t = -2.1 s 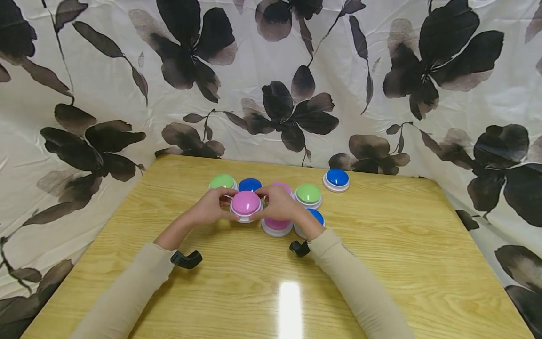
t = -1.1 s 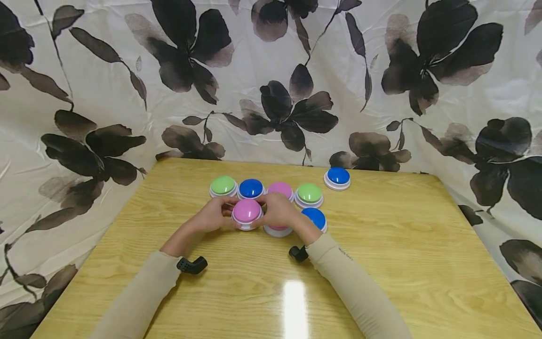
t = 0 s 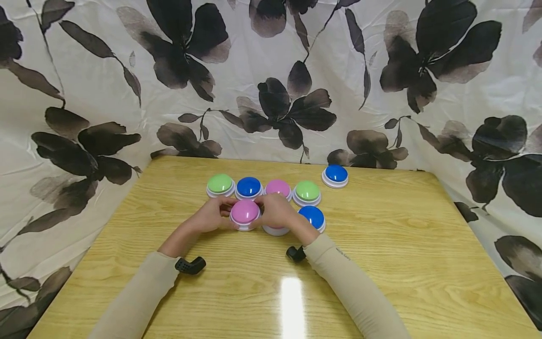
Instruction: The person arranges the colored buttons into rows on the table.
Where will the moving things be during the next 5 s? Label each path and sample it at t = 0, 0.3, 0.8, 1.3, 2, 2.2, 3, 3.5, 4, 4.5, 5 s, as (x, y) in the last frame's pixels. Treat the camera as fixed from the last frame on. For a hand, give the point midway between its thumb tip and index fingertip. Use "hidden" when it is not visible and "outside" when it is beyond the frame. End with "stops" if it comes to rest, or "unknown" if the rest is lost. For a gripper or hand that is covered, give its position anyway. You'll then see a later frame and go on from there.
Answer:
blue button with white base: (335, 175) (335, 175) (335, 175) (335, 175) (335, 175) (335, 175) (335, 175) (336, 174) (338, 177) (343, 184) (351, 194)
left hand: (234, 213) (234, 213) (233, 213) (233, 213) (232, 189) (244, 177) (287, 170) (299, 177) (309, 181) (319, 184) (330, 188)
right hand: (241, 215) (241, 215) (242, 215) (242, 214) (293, 162) (309, 154) (326, 163) (325, 171) (327, 175) (331, 182) (336, 190)

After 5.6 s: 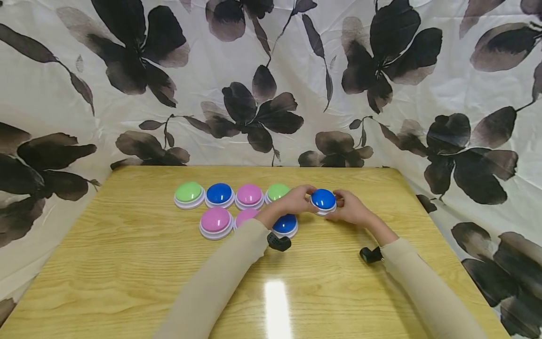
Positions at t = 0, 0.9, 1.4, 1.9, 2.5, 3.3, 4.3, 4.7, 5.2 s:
blue button with white base: (323, 201) (322, 199) (311, 193) (277, 196) (231, 202) (193, 210) (178, 214) (180, 218) (180, 220)
left hand: (309, 198) (311, 198) (300, 192) (268, 193) (226, 200) (187, 209) (170, 215) stops
right hand: (319, 202) (316, 201) (306, 195) (275, 197) (231, 203) (195, 209) (178, 214) stops

